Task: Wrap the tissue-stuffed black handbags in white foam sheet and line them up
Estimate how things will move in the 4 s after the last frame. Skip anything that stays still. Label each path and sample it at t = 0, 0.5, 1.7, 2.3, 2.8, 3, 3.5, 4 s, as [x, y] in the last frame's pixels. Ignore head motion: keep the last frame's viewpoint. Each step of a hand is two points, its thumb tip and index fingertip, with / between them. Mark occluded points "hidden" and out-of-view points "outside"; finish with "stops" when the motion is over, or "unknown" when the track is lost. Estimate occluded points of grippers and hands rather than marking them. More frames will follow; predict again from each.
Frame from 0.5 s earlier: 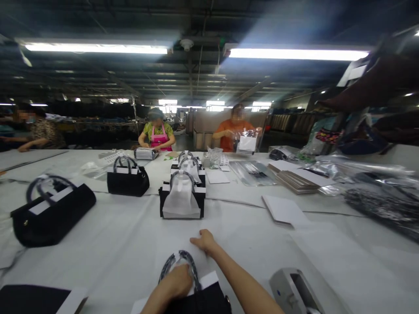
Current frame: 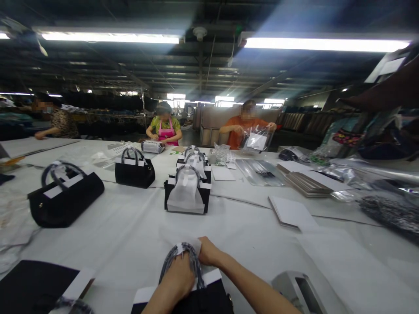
white foam sheet: [183, 244] [186, 261] [188, 266] [186, 272] [177, 270] [174, 270] [160, 313] outside
black handbag: [187, 298] [187, 299] [186, 290] outside outside outside outside outside
left hand: [188, 266]/[188, 252] [185, 265]/[188, 260] [171, 279]/[173, 266] [172, 275]/[170, 261] outside/[200, 282] outside/[200, 282] unknown
right hand: [195, 257]/[192, 257] [206, 253]/[196, 253] [203, 273]/[208, 252] [208, 273]/[202, 266] [181, 263]/[180, 248] [183, 248]/[183, 249] [183, 299]/[177, 303] outside

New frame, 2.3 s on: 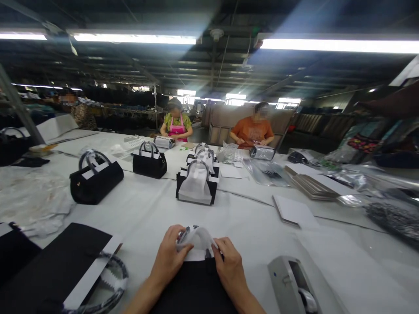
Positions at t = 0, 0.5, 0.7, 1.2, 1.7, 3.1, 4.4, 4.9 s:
white foam sheet: [198, 242] [191, 241] [188, 241] [180, 265] [187, 282] outside outside outside
black handbag: [194, 286] [192, 283] [191, 279] [190, 289] [188, 302] outside outside outside
left hand: [188, 243]/[186, 233] [215, 287]/[209, 252] [215, 288]/[208, 253] unknown
right hand: [216, 245]/[211, 240] [194, 237]/[193, 226] [195, 226]/[195, 228] [198, 257]/[193, 259] [200, 304]/[194, 286] outside outside outside

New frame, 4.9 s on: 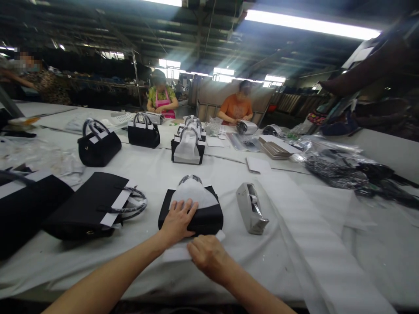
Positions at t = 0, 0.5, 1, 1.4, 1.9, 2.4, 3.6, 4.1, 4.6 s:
white foam sheet: [195, 218] [193, 205] [197, 199] [197, 199] [197, 199] [199, 210] [202, 207] [192, 187] [195, 192]
black handbag: [191, 212] [191, 205] [195, 207] [197, 217] [195, 215] [194, 212] [195, 210] [192, 192] [194, 201]
left hand: [193, 229]/[198, 203] [192, 212]/[198, 205] [195, 214]/[198, 199] [206, 226]/[220, 221] [201, 227]/[216, 222] [200, 203]/[199, 203] [191, 205]/[198, 204] [199, 203]/[193, 203] [195, 208]/[193, 207]
right hand: [191, 248]/[192, 254] [186, 208]/[194, 204] [193, 227]/[203, 227] [192, 273]/[196, 264] [200, 263]/[199, 269] [199, 206]/[202, 209] [208, 207]/[212, 204] unknown

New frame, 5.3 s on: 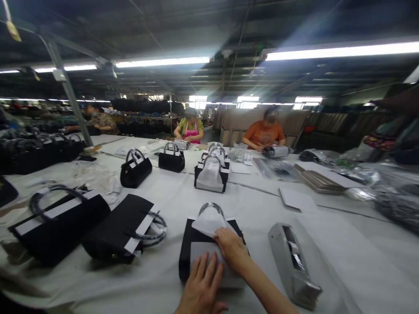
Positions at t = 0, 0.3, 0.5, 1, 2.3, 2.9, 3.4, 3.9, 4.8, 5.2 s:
white foam sheet: [211, 242] [213, 241] [211, 240] [216, 241] [217, 244] [214, 238] [214, 234] [216, 245] [218, 246] [218, 248]
black handbag: [211, 253] [212, 253] [212, 252] [216, 249] [212, 250] [211, 249] [214, 244] [211, 252] [210, 256] [210, 257]
strip of clear tape: hidden hidden hidden hidden hidden hidden hidden hidden [309, 275] [310, 291]
left hand: [232, 303]/[226, 262] [225, 284]/[227, 252] [224, 283]/[226, 253] [215, 272]/[220, 262] [206, 263]/[217, 251] [204, 269]/[227, 254] [226, 275]/[225, 246] [226, 278]/[229, 256] [219, 271]/[231, 261] [218, 270]/[231, 261]
right hand: [218, 236]/[217, 239] [216, 235]/[217, 238] [217, 242]/[218, 244] [222, 249]/[220, 252] [239, 255]/[229, 247] [230, 264]/[226, 249] [227, 268]/[222, 252] [308, 279]/[310, 263] [312, 278]/[314, 288] unknown

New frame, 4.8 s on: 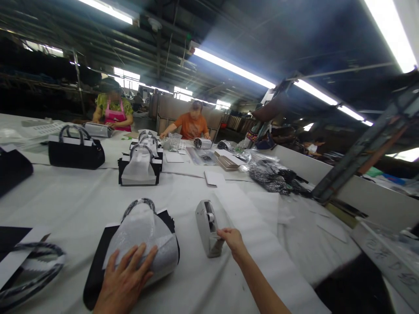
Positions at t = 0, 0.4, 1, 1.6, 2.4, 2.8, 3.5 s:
white foam sheet: [143, 240] [143, 242] [144, 240] [134, 237] [136, 235] [137, 234] [144, 238]
strip of clear tape: [215, 229] [215, 239] [214, 258] [146, 235] [145, 244] [151, 246] [154, 238]
left hand: [144, 265]/[157, 249] [143, 264]/[157, 249] [144, 263]/[157, 246] [151, 266]/[154, 244] [149, 265]/[151, 234] [149, 266]/[152, 236] [149, 264]/[154, 236]

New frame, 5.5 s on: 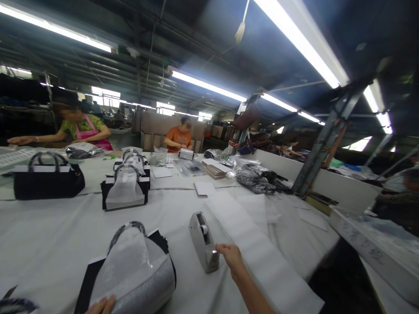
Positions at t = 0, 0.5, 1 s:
strip of clear tape: [213, 244] [217, 259] [188, 270]
right hand: [215, 244]/[217, 252] [219, 258]/[218, 266] [182, 269]/[182, 276]

